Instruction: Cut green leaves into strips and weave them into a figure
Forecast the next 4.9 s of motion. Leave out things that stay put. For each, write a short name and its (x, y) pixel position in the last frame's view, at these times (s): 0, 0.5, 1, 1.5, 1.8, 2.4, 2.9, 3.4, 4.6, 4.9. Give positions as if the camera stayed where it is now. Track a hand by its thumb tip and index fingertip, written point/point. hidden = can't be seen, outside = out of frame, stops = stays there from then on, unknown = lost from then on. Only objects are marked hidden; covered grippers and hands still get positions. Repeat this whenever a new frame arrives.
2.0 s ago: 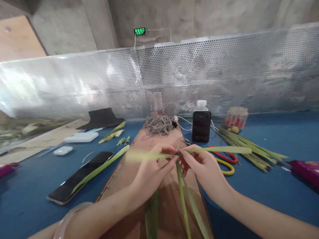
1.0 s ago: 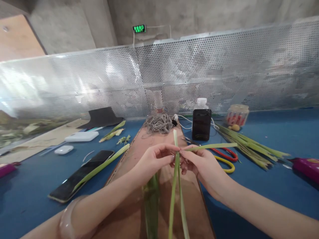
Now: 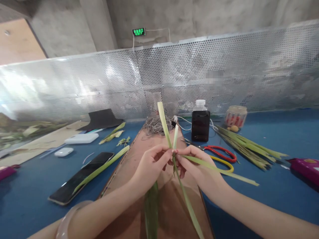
woven green leaf-strip figure: (174, 155) (172, 156) (176, 156) (179, 156) (179, 156) (178, 155) (176, 156) (176, 155) (173, 148) (176, 150)
left hand: (174, 150)/(178, 154) (171, 149)/(172, 154) (177, 157)/(176, 156) (175, 152)/(175, 155) (175, 153)/(175, 155) (176, 152)/(174, 153) (173, 151)/(165, 135) (172, 152)/(174, 149) (171, 153)/(170, 142) (169, 148)/(171, 146)
right hand: (177, 155)/(180, 159) (178, 152)/(181, 155) (176, 152)/(174, 153) (180, 147)/(181, 153) (181, 148)/(182, 153) (181, 151)/(179, 154) (180, 153)/(178, 150) (182, 151)/(180, 146) (174, 158)/(167, 142) (176, 155)/(168, 143)

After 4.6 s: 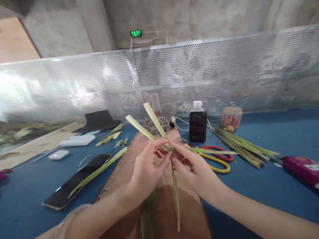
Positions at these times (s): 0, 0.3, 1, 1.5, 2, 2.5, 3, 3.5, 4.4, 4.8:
woven green leaf-strip figure: (171, 149) (174, 150) (176, 150) (178, 155) (183, 157) (181, 159) (180, 159) (181, 162) stops
left hand: (169, 153)/(168, 143) (167, 148)/(170, 146) (170, 149)/(173, 149) (177, 159)/(173, 160) (182, 169)/(183, 149) (181, 168)/(180, 151) (181, 168)/(176, 156) (179, 169)/(186, 161) (184, 168)/(183, 157) (184, 167)/(183, 156)
right hand: (172, 158)/(165, 143) (174, 155)/(166, 144) (180, 150)/(175, 148) (177, 152)/(180, 160) (178, 154)/(174, 145) (181, 149)/(176, 131) (179, 150)/(182, 127) (178, 148)/(183, 157) (182, 144)/(187, 154) (184, 144)/(188, 156)

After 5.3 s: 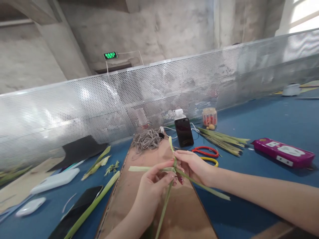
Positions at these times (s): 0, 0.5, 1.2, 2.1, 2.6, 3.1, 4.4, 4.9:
woven green leaf-strip figure: (175, 170) (168, 167) (167, 163) (150, 167) (160, 160) (163, 165) stops
left hand: (175, 173)/(174, 163) (169, 169)/(169, 160) (168, 166)/(167, 158) (162, 160)/(164, 154) (168, 165)/(155, 161) (161, 169)/(164, 161) (164, 166)/(166, 169) (167, 165)/(170, 166)
right hand: (172, 154)/(176, 161) (167, 163)/(168, 144) (170, 158)/(169, 159) (140, 183)/(135, 162) (151, 141)/(155, 148) (174, 178)/(167, 177) (176, 177)/(166, 174) (178, 179)/(164, 171)

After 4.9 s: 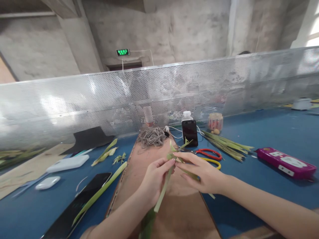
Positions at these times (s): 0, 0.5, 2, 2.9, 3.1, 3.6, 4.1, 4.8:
left hand: (176, 160)/(178, 161) (177, 160)/(178, 162) (176, 158)/(180, 155) (172, 158)/(175, 157) (170, 155)/(173, 156) (171, 157)/(173, 157) (175, 159)/(174, 159) (168, 155)/(165, 159)
right hand: (185, 173)/(173, 164) (182, 160)/(177, 153) (183, 160)/(177, 155) (171, 180)/(162, 177) (175, 158)/(173, 160) (176, 150)/(177, 155) (177, 151)/(178, 155) (180, 149)/(174, 137)

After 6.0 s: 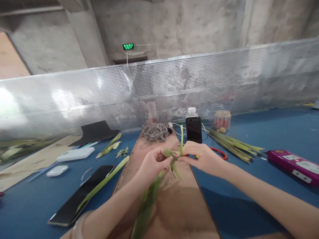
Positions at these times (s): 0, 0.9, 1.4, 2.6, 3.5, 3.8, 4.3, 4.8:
woven green leaf-strip figure: (173, 156) (171, 154) (170, 154) (180, 167) (180, 164) (179, 162) (178, 162) (178, 160)
left hand: (176, 158)/(171, 159) (171, 153)/(169, 155) (167, 153)/(169, 151) (182, 172)/(175, 169) (177, 167)/(179, 171) (175, 166)/(180, 173) (177, 166)/(176, 169) (177, 160)/(173, 160)
right hand: (179, 160)/(177, 161) (180, 167)/(177, 161) (182, 155)/(178, 152) (180, 161)/(184, 164) (177, 156)/(186, 158) (176, 155)/(192, 157) (178, 154)/(186, 154) (197, 139)/(193, 140)

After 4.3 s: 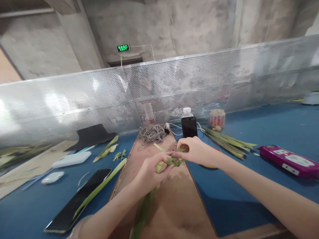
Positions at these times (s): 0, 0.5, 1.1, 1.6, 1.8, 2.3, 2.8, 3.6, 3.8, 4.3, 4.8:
woven green leaf-strip figure: (173, 161) (173, 159) (174, 164) (173, 161) (174, 161) (173, 163) (174, 166) (169, 161) (169, 161) (171, 161) (179, 176)
left hand: (172, 165)/(171, 169) (172, 160)/(168, 161) (176, 164)/(177, 163) (176, 163)/(173, 163) (176, 164)/(173, 163) (178, 166)/(177, 164) (180, 170)/(179, 164) (173, 162)/(169, 162) (173, 164)/(169, 164) (168, 163)/(162, 163) (177, 179)/(175, 181)
right hand: (173, 154)/(181, 154) (190, 138)/(187, 139) (185, 131)/(177, 145) (176, 153)/(174, 155) (176, 152)/(180, 154) (175, 156)/(172, 154) (171, 158)/(168, 156) (174, 161)/(170, 144) (178, 161)/(170, 148) (180, 170)/(169, 152) (195, 194)/(167, 156)

